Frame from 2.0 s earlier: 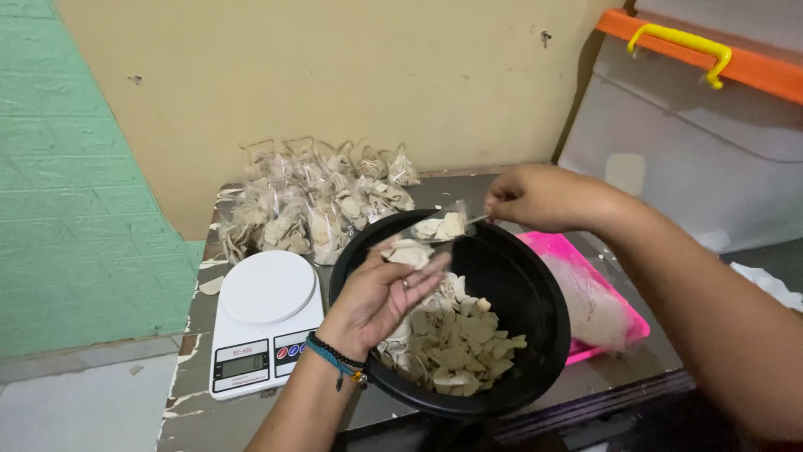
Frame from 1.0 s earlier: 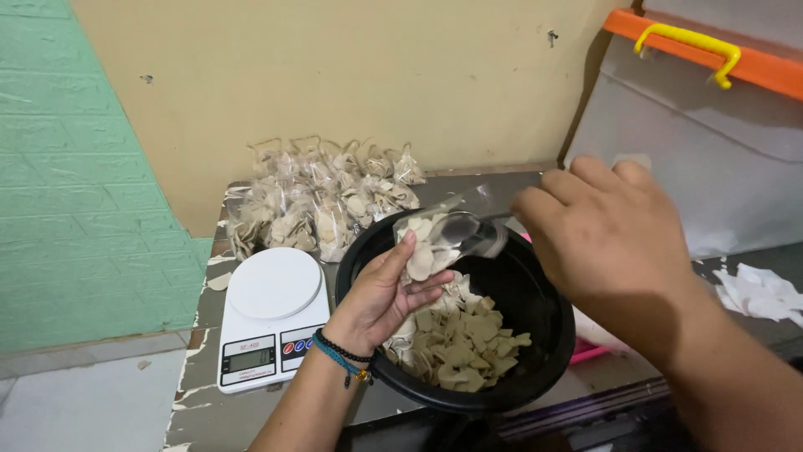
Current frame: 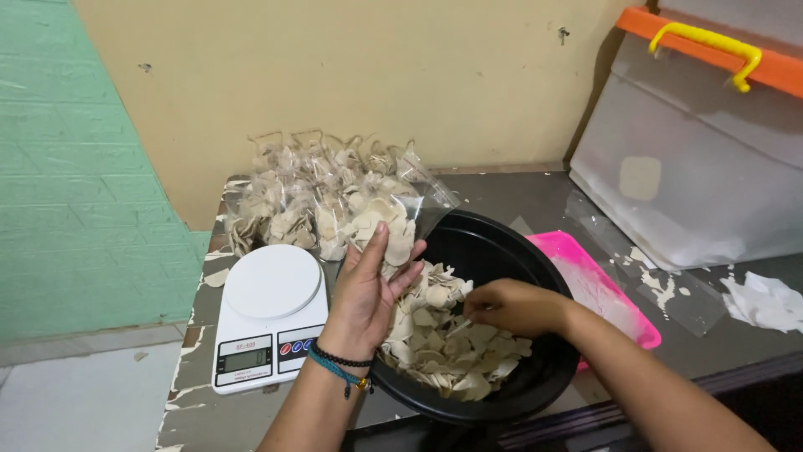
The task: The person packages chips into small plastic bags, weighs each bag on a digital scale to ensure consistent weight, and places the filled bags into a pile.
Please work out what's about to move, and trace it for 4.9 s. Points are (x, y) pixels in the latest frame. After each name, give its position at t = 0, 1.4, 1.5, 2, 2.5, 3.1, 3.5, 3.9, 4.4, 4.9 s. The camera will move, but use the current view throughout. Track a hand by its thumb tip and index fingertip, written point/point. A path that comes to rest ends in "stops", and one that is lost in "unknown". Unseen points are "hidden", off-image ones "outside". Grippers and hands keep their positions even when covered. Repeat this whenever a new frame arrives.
metal spoon: (458, 328) (472, 190) (503, 180) (536, 285) (547, 300) (539, 306) stops
clear plastic bag of chips: (393, 227) (415, 237) (411, 233) (419, 235) (422, 229) (230, 257) (259, 269) (263, 274) stops
left hand: (382, 227)/(383, 237) (406, 248)/(400, 255) (403, 244)/(391, 251) (425, 260)/(408, 231) (427, 268)/(412, 209) (238, 259)/(231, 251) (269, 265)/(250, 263) (270, 268)/(244, 262) (165, 261)/(154, 265) (179, 265)/(166, 269)
right hand: (472, 317)/(468, 323) (530, 196)/(523, 200) (561, 199)/(555, 200) (580, 308)/(570, 314) (590, 328)/(579, 328) (578, 332)/(569, 329) (575, 334)/(566, 331) (576, 330)/(568, 322) stops

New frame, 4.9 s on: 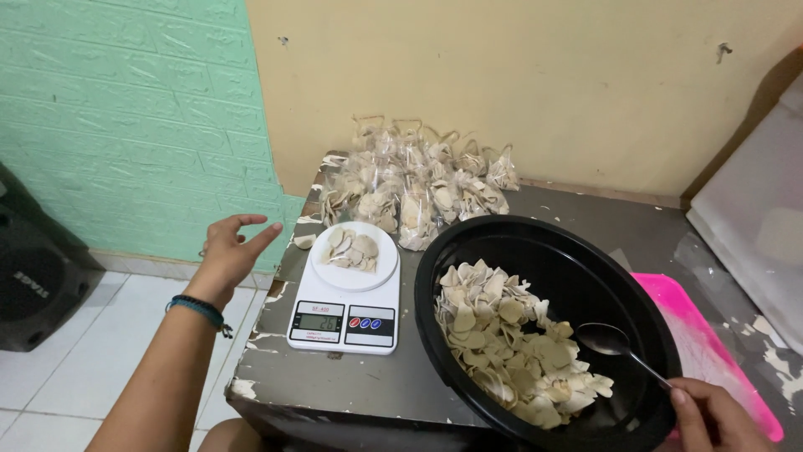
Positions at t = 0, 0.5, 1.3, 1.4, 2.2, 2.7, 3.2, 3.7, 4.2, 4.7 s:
metal spoon: (626, 352) (611, 346) (550, 323) (551, 322) (581, 312) (656, 238) (658, 228) (608, 328) stops
clear plastic bag of chips: (348, 249) (354, 248) (334, 220) (331, 219) (516, 274) (530, 285) (536, 282) (500, 248) (428, 225) (305, 233)
left hand: (281, 223)/(267, 224) (345, 231)/(336, 229) (304, 215)/(304, 210) (291, 215)/(292, 209) (521, 285)/(496, 247) (549, 321)/(517, 264) (541, 301)/(527, 263) (492, 262)/(486, 229) (407, 220)/(414, 202) (293, 227)/(295, 227)
right hand: (674, 394)/(667, 380) (661, 379)/(654, 380) (572, 315)/(574, 316) (569, 315)/(573, 317) (623, 310)/(630, 324) (718, 235)/(726, 261) (740, 254)/(732, 253) (656, 362)/(643, 360) stops

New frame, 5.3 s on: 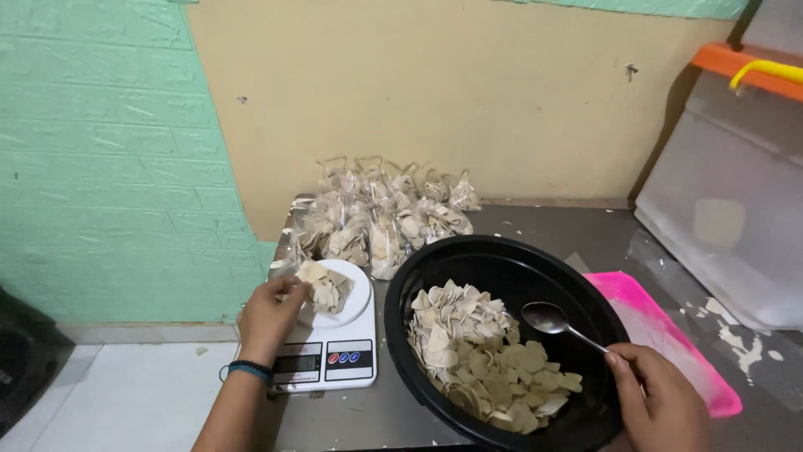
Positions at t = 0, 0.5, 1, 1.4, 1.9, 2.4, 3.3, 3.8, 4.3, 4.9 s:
metal spoon: (568, 328) (567, 328) (566, 329) (565, 328) (562, 331) (561, 332) (556, 348) (547, 357) (539, 357) (539, 261)
clear plastic bag of chips: (321, 286) (320, 290) (318, 291) (319, 291) (307, 268) (380, 267) (472, 299) (468, 299) (468, 300) (490, 312)
left hand: (307, 286)/(307, 292) (301, 289)/(272, 291) (282, 279)/(258, 289) (285, 295)/(276, 312) (284, 264)/(284, 264) (344, 239)/(338, 235) (482, 320)/(475, 274) (479, 334)/(468, 257) (481, 327)/(470, 266) (497, 350)/(493, 284)
right hand: (613, 359)/(605, 357) (613, 359)/(605, 358) (612, 359)/(606, 357) (612, 358)/(605, 355) (609, 358)/(602, 361) (605, 362)/(604, 361) (582, 335)/(582, 326) (557, 350)/(565, 350) (561, 345)/(569, 352) (579, 245)/(587, 256)

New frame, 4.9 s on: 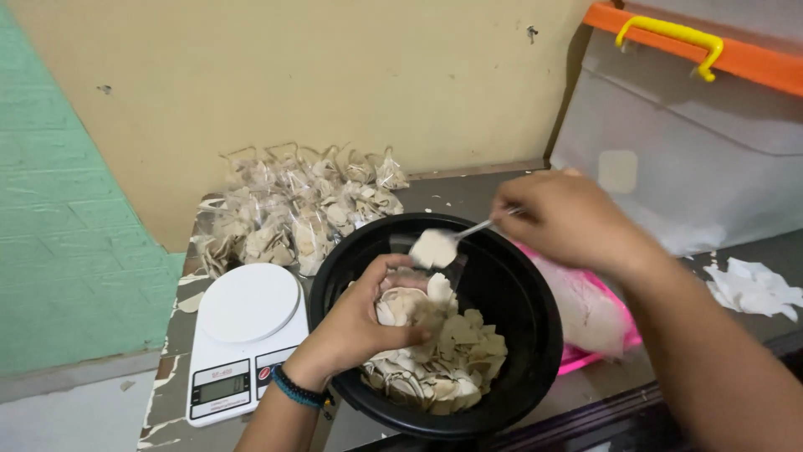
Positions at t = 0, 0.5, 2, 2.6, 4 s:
metal spoon: (460, 235) (517, 232) (515, 308) (514, 308) (524, 315)
clear plastic bag of chips: (418, 295) (409, 290) (246, 299) (239, 300) (251, 298)
left hand: (428, 334)/(418, 266) (394, 270)/(415, 264) (239, 270)/(252, 268) (189, 266)/(177, 263) (244, 264)/(244, 284)
right hand: (496, 214)/(505, 224) (567, 239)/(571, 246) (562, 323)/(555, 325) (559, 324)/(555, 325) (565, 331)/(560, 332)

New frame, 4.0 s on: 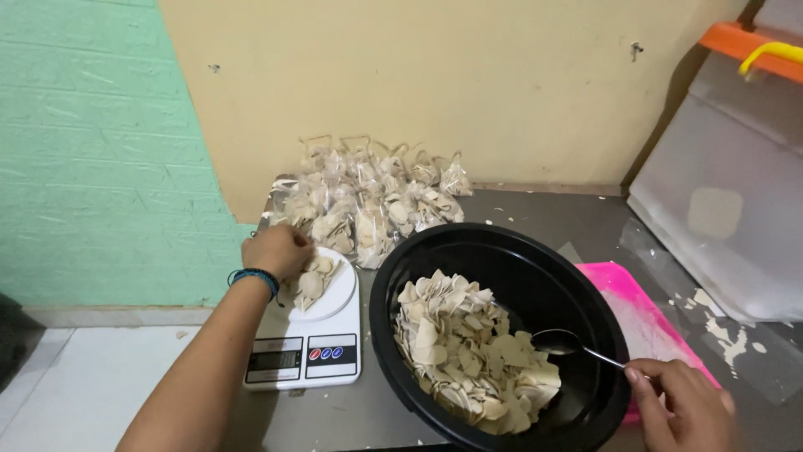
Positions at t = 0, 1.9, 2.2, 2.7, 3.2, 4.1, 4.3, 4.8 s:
metal spoon: (585, 349) (549, 338) (527, 353) (529, 372) (536, 375) hidden hidden (525, 364)
clear plastic bag of chips: (311, 279) (456, 183) (470, 189) stops
small clear plastic bag: hidden hidden hidden hidden hidden (503, 374) (483, 402) (394, 334)
left hand: (309, 246)/(307, 265) (437, 187)/(439, 183) (418, 205)/(417, 194) (298, 338)/(294, 334) (246, 348)/(241, 347) (462, 429)/(478, 422) (438, 426)/(423, 389) (379, 359)/(379, 346)
right hand: (631, 376)/(624, 376) (591, 352)/(591, 351) (571, 357)/(564, 354) (549, 377)/(558, 377) (637, 361)/(628, 345) (559, 341)/(533, 352) (519, 357)/(501, 386) (539, 363)/(564, 360)

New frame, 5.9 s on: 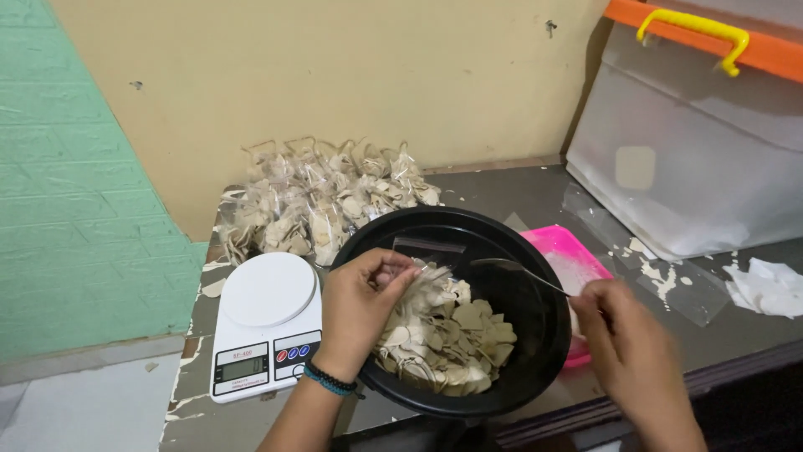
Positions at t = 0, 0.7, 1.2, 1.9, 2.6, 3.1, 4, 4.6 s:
metal spoon: (524, 271) (493, 289) (471, 302) (454, 281) (482, 304) (463, 337) (446, 233) (494, 254)
small clear plastic bag: (420, 267) (487, 337) (445, 313) (389, 253) (371, 248) (375, 248) (398, 247) (373, 242)
left hand: (418, 274)/(415, 269) (477, 339)/(487, 330) (403, 298)/(389, 234) (350, 249)/(363, 250) (321, 245)/(336, 248) (327, 246)/(338, 247) (357, 239)/(373, 243) (331, 247)/(350, 251)
right hand: (572, 303)/(577, 319) (528, 326)/(517, 314) (519, 334)/(497, 297) (500, 312)/(491, 278) (486, 291)/(488, 302) (470, 317)/(474, 327) (465, 221)/(476, 231) (524, 242)/(530, 246)

